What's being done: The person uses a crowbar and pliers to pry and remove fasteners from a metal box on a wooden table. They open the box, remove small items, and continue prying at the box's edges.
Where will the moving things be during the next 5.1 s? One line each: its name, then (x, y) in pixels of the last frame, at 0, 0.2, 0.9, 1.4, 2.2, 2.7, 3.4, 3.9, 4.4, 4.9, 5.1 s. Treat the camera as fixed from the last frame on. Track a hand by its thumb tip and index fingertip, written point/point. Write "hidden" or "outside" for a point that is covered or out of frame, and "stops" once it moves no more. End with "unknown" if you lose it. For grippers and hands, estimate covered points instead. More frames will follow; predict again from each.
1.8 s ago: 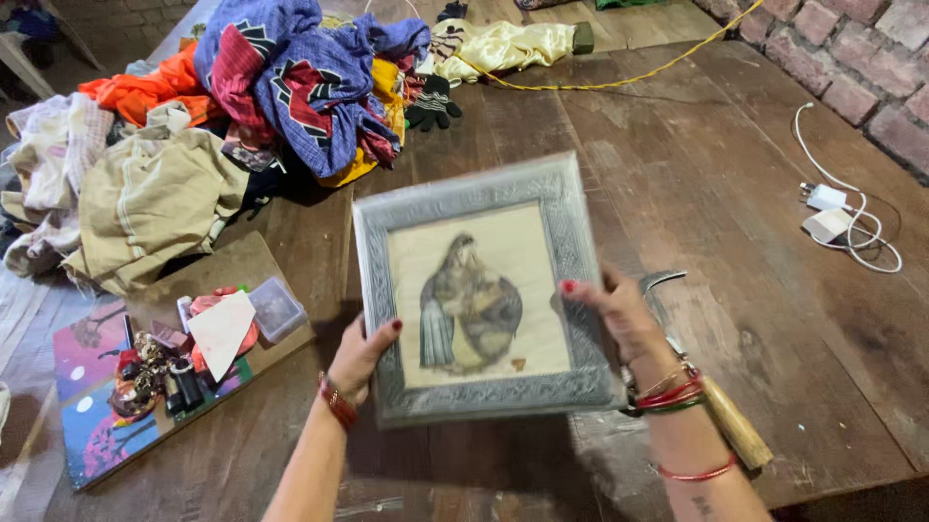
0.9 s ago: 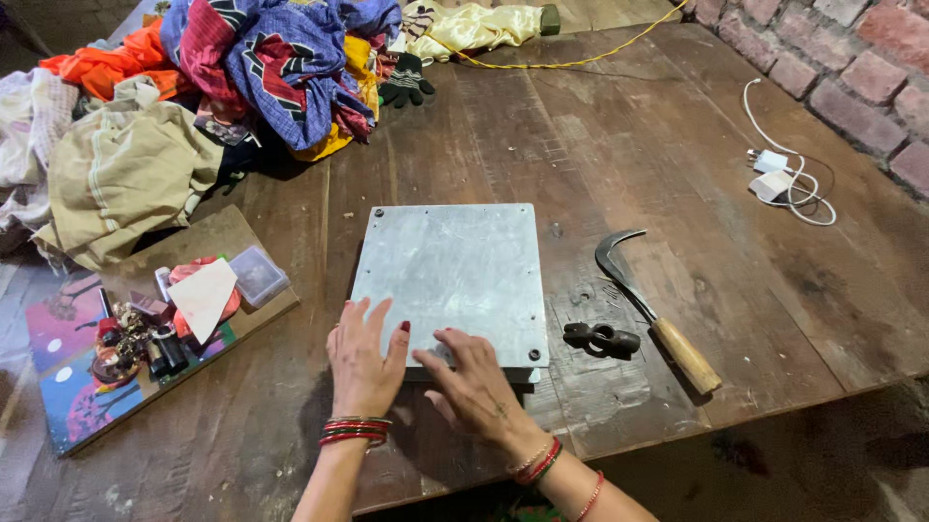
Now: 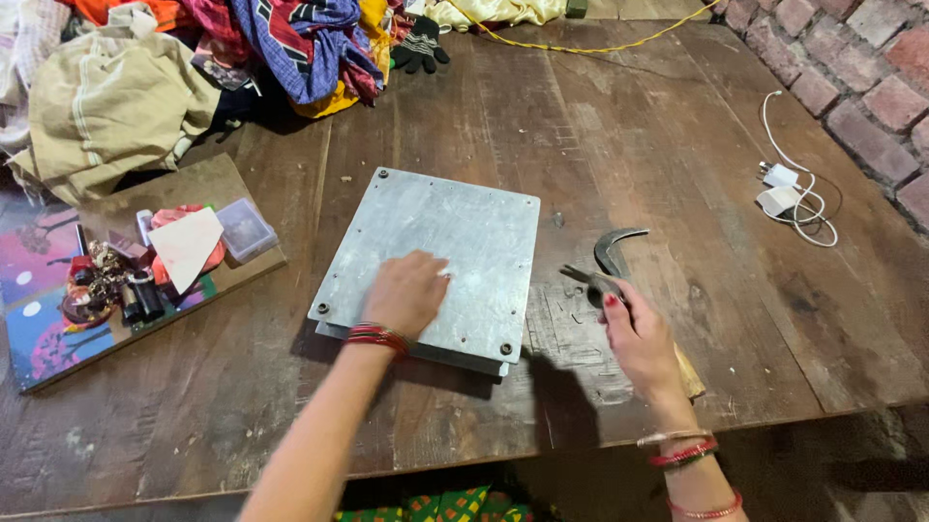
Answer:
square silver metal box: (433, 270) (430, 266) (430, 266) (430, 266) (430, 266) (430, 245) stops
dark metal pliers: (598, 284) (559, 273) (557, 291) (513, 302) (523, 297) (508, 298) (505, 295) (505, 301) (508, 306) (553, 317) (561, 330)
left hand: (443, 282)/(441, 270) (475, 291)/(468, 257) (478, 297)/(475, 260) (476, 295)/(479, 259) (488, 290)/(481, 256) (463, 270)/(474, 250) (462, 276)/(473, 250) stops
right hand: (606, 305)/(606, 288) (564, 286)/(566, 270) (572, 265)/(572, 273) (519, 274)/(536, 290) (523, 290)/(544, 276) (508, 303)/(526, 290) (502, 309)/(506, 293) (502, 311)/(503, 298) (503, 318)/(509, 305) (552, 329)/(552, 321) (567, 320)/(563, 325)

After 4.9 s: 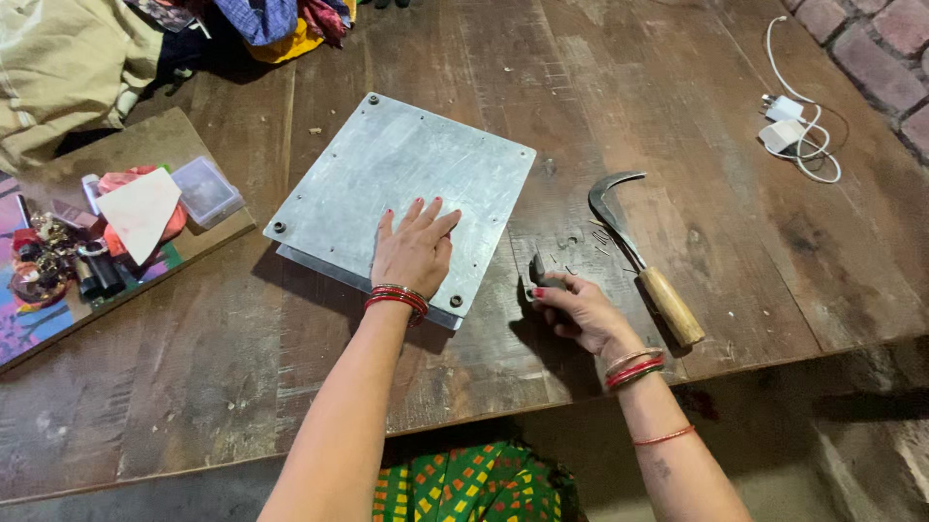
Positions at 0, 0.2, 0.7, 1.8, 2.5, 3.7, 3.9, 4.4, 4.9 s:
dark metal pliers: (544, 281) (554, 295) (551, 296) (509, 229) (497, 222) (494, 226) (499, 230) (537, 225) (516, 210)
right hand: (543, 292)/(543, 284) (559, 282)/(555, 288) (558, 275)/(544, 289) (509, 242)/(514, 225) (504, 234)/(506, 223) (493, 238)/(504, 231) (496, 245)/(506, 230) (545, 239)/(537, 214) (541, 209)/(516, 203)

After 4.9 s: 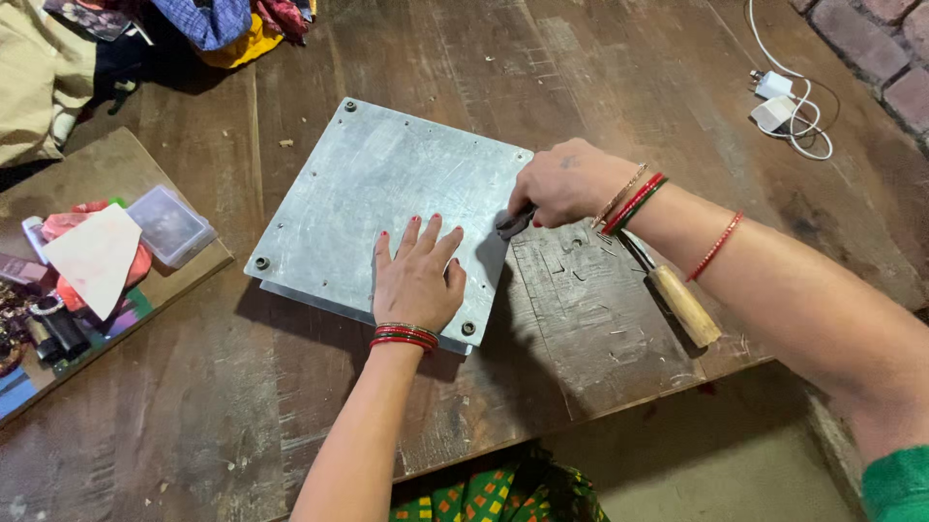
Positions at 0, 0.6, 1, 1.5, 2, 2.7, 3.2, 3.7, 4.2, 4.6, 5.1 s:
square silver metal box: (395, 223) (395, 223) (395, 223) (395, 223) (395, 223) (395, 223) (397, 224) (447, 226) stops
dark metal pliers: (517, 220) (511, 236) (504, 239) (512, 249) (507, 241) (547, 293) (531, 288) (619, 240) (564, 276) (563, 276) (547, 271)
left hand: (453, 265)/(457, 230) (454, 265)/(457, 230) (454, 266)/(458, 229) (455, 265)/(458, 230) (460, 268)/(460, 230) (431, 247)/(437, 220) (283, 229)/(255, 212) (376, 286)/(322, 244) (486, 251)/(474, 206) stops
right hand: (544, 219)/(516, 211) (534, 241)/(524, 236) (516, 249)/(528, 251) (526, 261)/(529, 253) (512, 238)/(531, 239) (536, 308)/(551, 276) (530, 307)/(531, 284) (604, 261)/(613, 223) (566, 288)/(563, 273) (567, 289)/(565, 273) (564, 278)/(565, 274)

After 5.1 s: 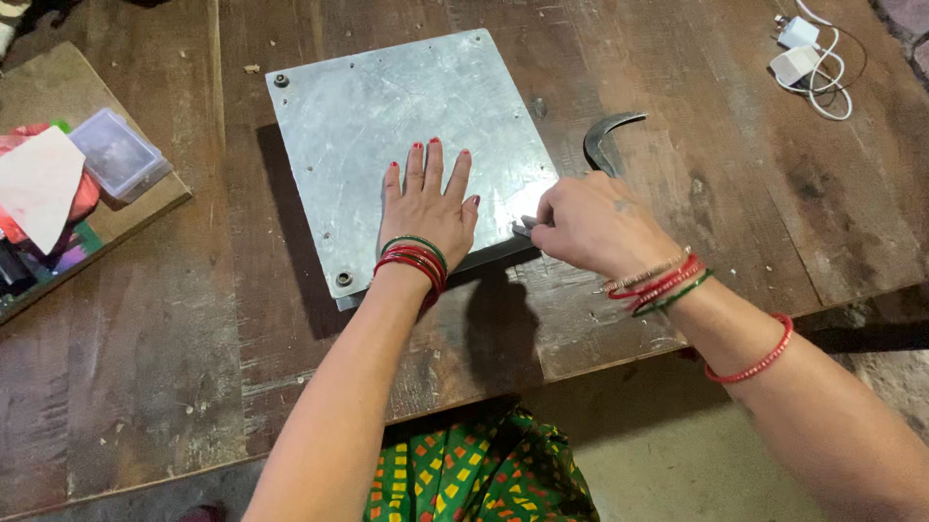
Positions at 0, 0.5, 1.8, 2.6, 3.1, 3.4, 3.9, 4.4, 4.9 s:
dark metal pliers: (528, 228) (545, 243) (534, 254) (596, 260) (528, 280) (494, 256) (465, 243) (474, 250) (472, 254)
left hand: (471, 200)/(461, 151) (475, 200)/(465, 151) (472, 200)/(462, 153) (473, 200)/(464, 153) (446, 196)/(455, 159) (441, 205)/(453, 165) stops
right hand: (544, 236)/(548, 233) (540, 248)/(549, 238) (523, 253)/(535, 235) (616, 245)/(587, 249) (519, 291)/(524, 268) (498, 268)/(504, 256) (468, 257)/(488, 249) (480, 263)/(500, 256) (472, 273)/(492, 265)

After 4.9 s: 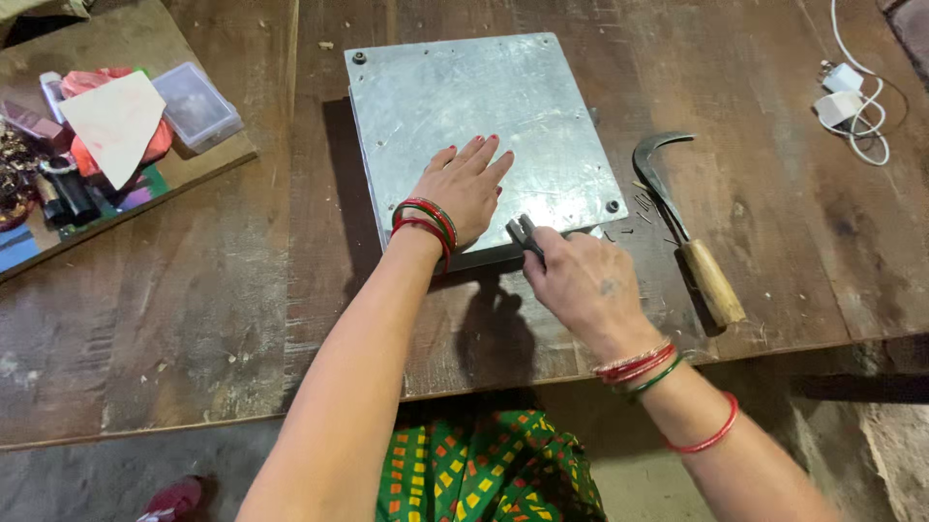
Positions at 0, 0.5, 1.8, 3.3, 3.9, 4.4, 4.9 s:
dark metal pliers: (527, 238) (544, 236) (538, 234) (635, 273) (648, 270) (501, 257) (481, 250)
left hand: (492, 192)/(507, 154) (495, 191)/(509, 154) (492, 191)/(508, 153) (438, 204)/(456, 169) stops
right hand: (526, 256)/(545, 251) (551, 249)/(550, 241) (529, 241)/(539, 218) (664, 262)/(631, 260) (667, 258)/(643, 259) (514, 278)/(517, 260) (492, 276)/(509, 266)

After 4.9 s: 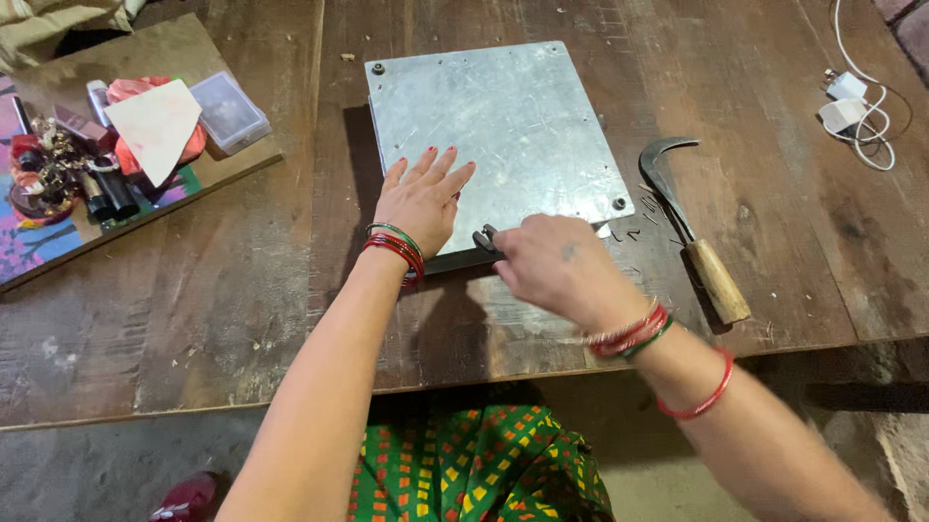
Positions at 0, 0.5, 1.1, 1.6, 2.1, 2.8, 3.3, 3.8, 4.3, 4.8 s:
dark metal pliers: (489, 241) (504, 265) (498, 255) (486, 250) (492, 257) (495, 262) (493, 252) (539, 292) (657, 290) (660, 291)
left hand: (453, 195)/(471, 163) (453, 197)/(471, 164) (450, 197)/(469, 164) (448, 196)/(468, 164) (450, 196)/(469, 164) (450, 193)/(470, 161) (451, 191)/(470, 162) (492, 228)/(498, 216) (575, 249)/(581, 243) (599, 193)/(614, 190)
right hand: (499, 265)/(515, 257) (507, 280)/(506, 253) (504, 274)/(511, 259) (493, 273)/(503, 260) (496, 276)/(505, 260) (490, 286)/(497, 249) (491, 277)/(500, 251) (531, 309)/(541, 275) (650, 294)/(654, 278) (655, 299)/(659, 276)

